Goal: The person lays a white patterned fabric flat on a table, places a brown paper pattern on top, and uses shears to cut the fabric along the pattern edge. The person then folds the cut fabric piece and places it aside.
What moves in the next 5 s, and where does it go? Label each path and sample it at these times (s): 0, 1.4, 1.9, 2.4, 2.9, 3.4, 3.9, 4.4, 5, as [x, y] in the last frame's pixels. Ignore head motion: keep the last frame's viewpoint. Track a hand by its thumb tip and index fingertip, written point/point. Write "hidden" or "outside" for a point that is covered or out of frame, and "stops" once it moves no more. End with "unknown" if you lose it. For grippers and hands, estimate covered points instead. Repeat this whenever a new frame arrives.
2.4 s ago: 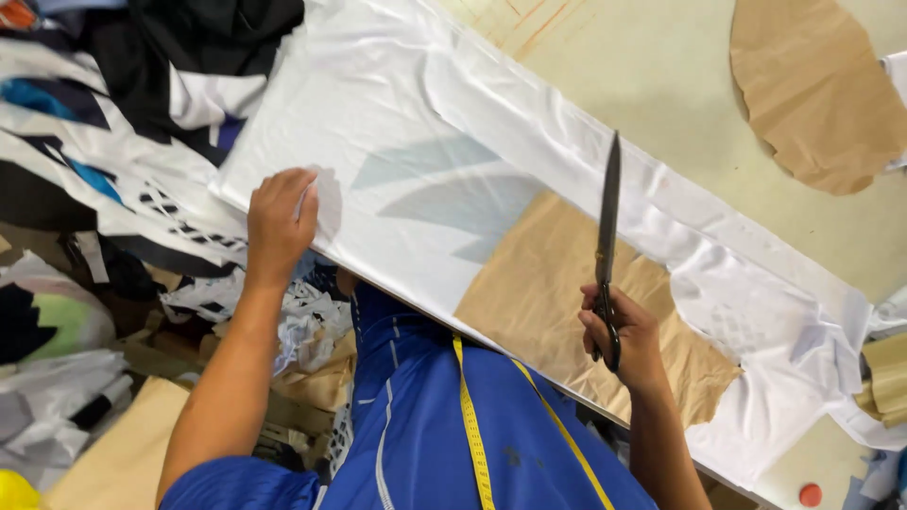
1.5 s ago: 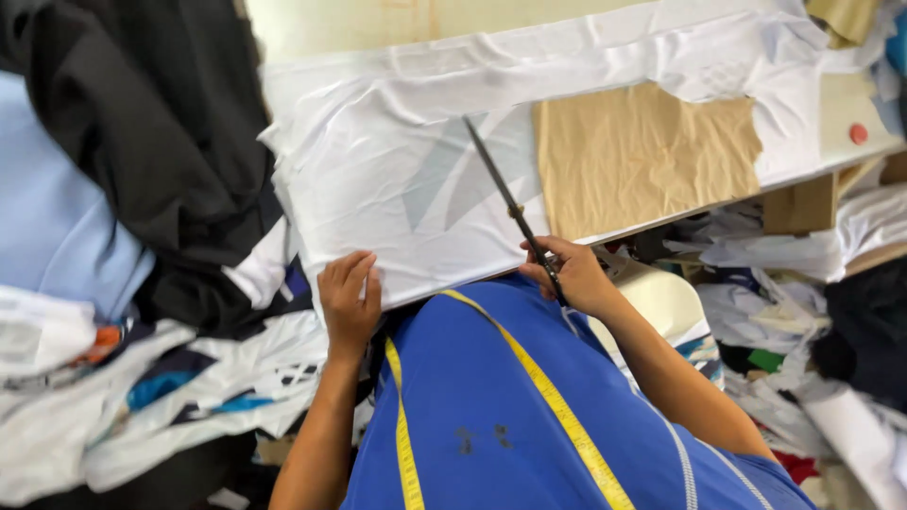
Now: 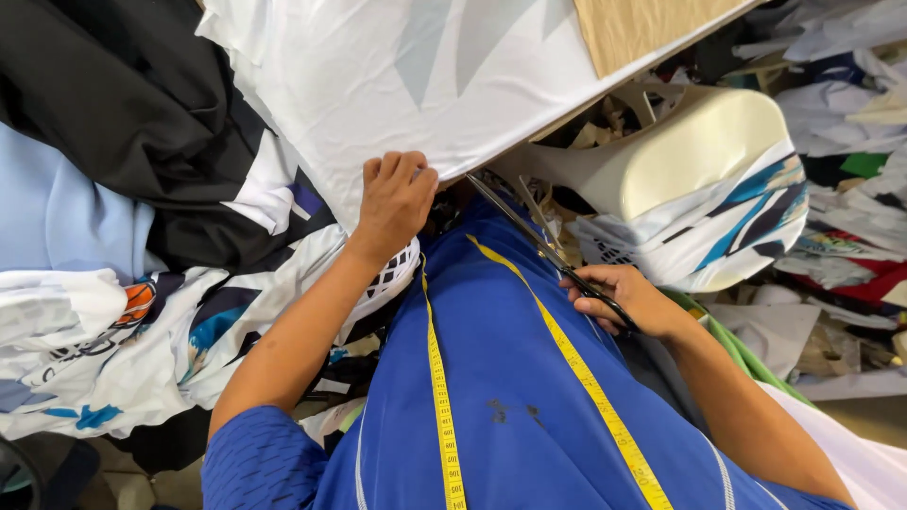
black tailor shears: [547, 251] [501, 232] [494, 227] [475, 197] [459, 169] [439, 141] [432, 128] [413, 103] [402, 83]
right hand: [574, 302]/[567, 288] [510, 282]/[503, 265] [497, 272]/[500, 271] [477, 244]/[483, 245] [459, 214]/[466, 220] [441, 187]/[453, 204] [437, 175]/[449, 192] [420, 141]/[431, 165] [406, 117]/[420, 146]

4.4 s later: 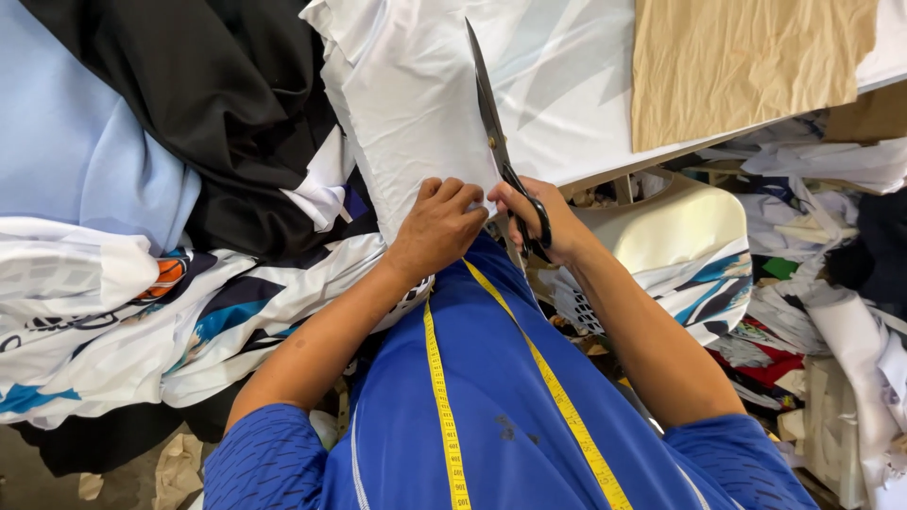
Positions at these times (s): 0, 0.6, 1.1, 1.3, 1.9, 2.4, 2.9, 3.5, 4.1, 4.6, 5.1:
black tailor shears: [499, 144] [496, 124] [495, 122] [494, 126] [486, 89] [479, 63] [476, 43] [473, 17] outside [780, 41] [771, 260]
wide white fabric offcut: [408, 106] [408, 106] [408, 106] [408, 106] [408, 106] [408, 106] [408, 106] [408, 106] [438, 210] hidden hidden
left hand: [486, 215]/[477, 220] [482, 218]/[478, 221] [483, 218]/[479, 221] [482, 218]/[479, 220] [482, 220]/[477, 221] [451, 41]/outside [447, 36]/outside [446, 38]/outside [416, 188]/[406, 167] [441, 211]/[425, 211] outside
right hand: [500, 180]/[495, 203] [494, 157]/[490, 184] [497, 155]/[492, 183] [489, 163]/[493, 189] [479, 116]/[479, 145] [469, 90]/[475, 122] [463, 67]/[469, 103] [460, 29]/[462, 74] [613, 40]/[600, 72] [755, 89]/[738, 104] [742, 274]/[729, 280]

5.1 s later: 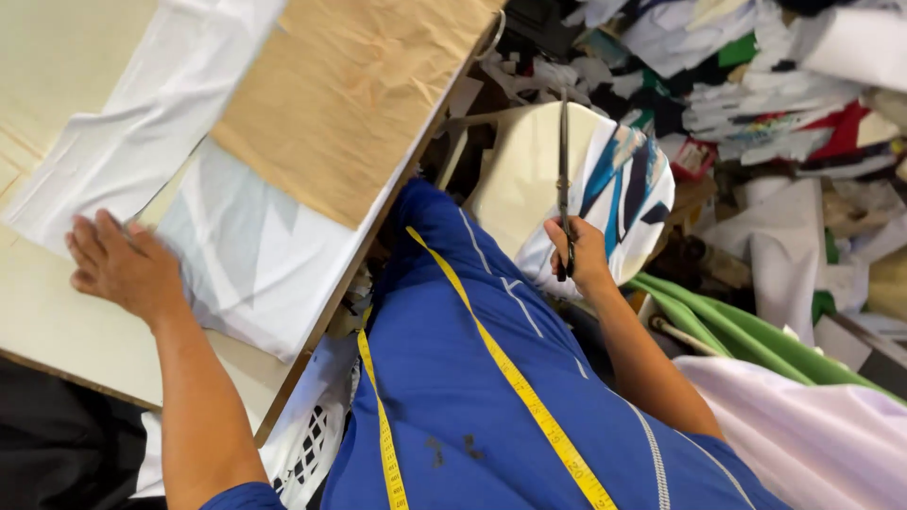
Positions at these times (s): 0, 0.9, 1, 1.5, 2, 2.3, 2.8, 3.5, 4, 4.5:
black tailor shears: [563, 187] [534, 92] [530, 86] [533, 97] outside outside outside outside outside outside
long white fabric remnant: [163, 85] [163, 85] [163, 85] [163, 85] outside outside outside outside outside outside
left hand: [126, 226]/[103, 216] [121, 224]/[99, 214] [120, 223]/[98, 214] [124, 227]/[99, 217] [134, 220]/[113, 218] [209, 60]/[177, 38] [156, 62]/[108, 44] [160, 80]/[121, 65] [167, 57]/[168, 69] [184, 17]/[157, 17]
right hand: [544, 225]/[546, 231] [499, 131]/[534, 116] [500, 130]/[533, 119] [513, 131]/[532, 138] outside/[638, 8] outside outside outside outside outside

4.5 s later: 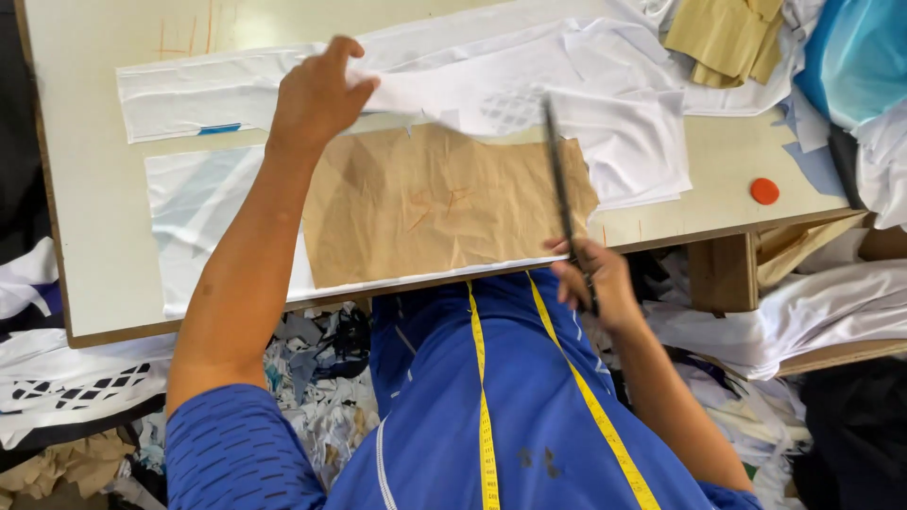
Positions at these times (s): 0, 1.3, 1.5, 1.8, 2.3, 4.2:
black tailor shears: [568, 220] [700, 152] [741, 138] [721, 144] [625, 193] [625, 193]
white patterned fabric panel: [206, 220] [206, 220] [206, 220] [206, 220] [206, 220] [446, 194]
long white fabric remnant: [461, 78] [408, 85] stops
narrow white fabric strip: hidden hidden [162, 318] [276, 269] [259, 324] [347, 287]
right hand: [555, 261]/[559, 254] [650, 200]/[662, 199] [694, 183]/[742, 162] [676, 194]/[711, 154] [582, 225]/[604, 208] unknown

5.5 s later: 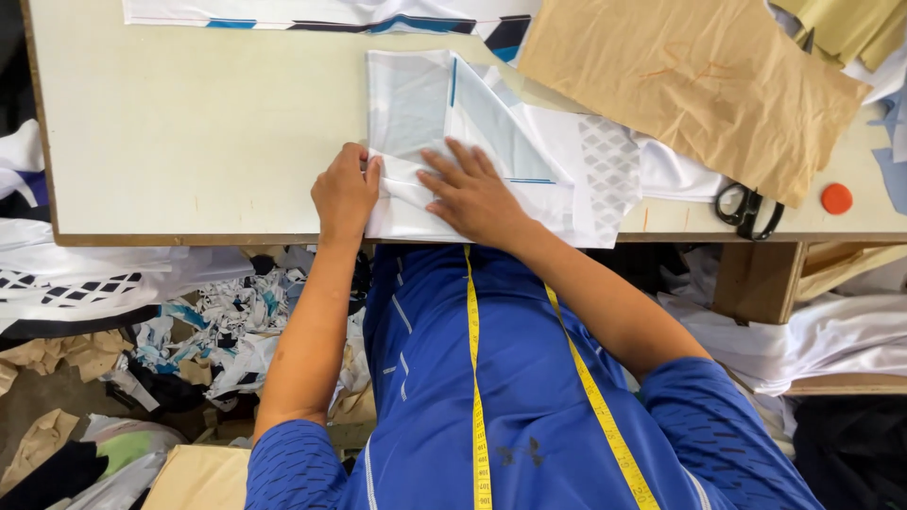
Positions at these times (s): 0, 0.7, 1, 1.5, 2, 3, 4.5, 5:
white patterned fabric panel: [489, 153] [482, 151] [435, 154] [389, 164] [382, 160] stops
narrow white fabric strip: [401, 181] [401, 195] [351, 200] [309, 211] stops
left hand: [374, 161]/[363, 161] [374, 163]/[365, 165] [327, 167]/[318, 172] [275, 175]/[268, 180] stops
right hand: [427, 205]/[421, 173] [486, 171]/[502, 124] [497, 162]/[519, 116] [483, 171]/[498, 124] [482, 171]/[498, 124] [483, 174]/[498, 125] [487, 173]/[499, 124] [480, 162]/[496, 108]

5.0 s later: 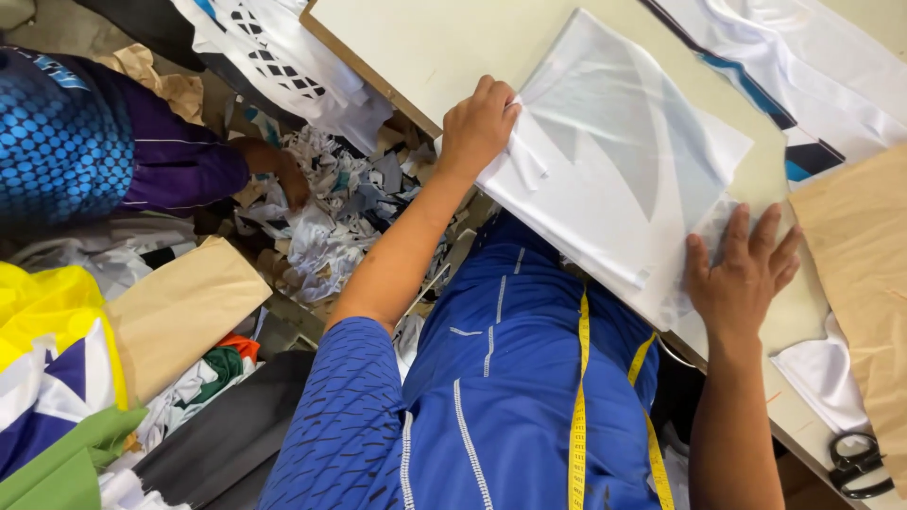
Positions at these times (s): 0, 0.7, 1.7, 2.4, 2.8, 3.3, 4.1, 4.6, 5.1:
white patterned fabric panel: [612, 173] [612, 173] [631, 173] [637, 177] [635, 177] [630, 178] [633, 175] [641, 174] [630, 192]
narrow white fabric strip: [524, 163] [524, 163] [621, 232] [398, 142] [485, 224] [473, 221] [474, 221] [474, 223] [470, 241]
left hand: [517, 107]/[503, 110] [522, 119]/[512, 101] [659, 281]/[652, 282] [415, 156]/[417, 157] [477, 180]/[474, 198] [477, 184]/[473, 201] [475, 181]/[474, 190] [476, 187]/[475, 194] [480, 210]/[479, 214]
right hand: [693, 239]/[744, 207] [699, 223]/[750, 190] [712, 223]/[732, 197] [697, 243]/[717, 214] [683, 237]/[719, 205] [655, 262]/[681, 226] [651, 291]/[651, 292] [704, 269]/[707, 264] [681, 296]/[687, 291]

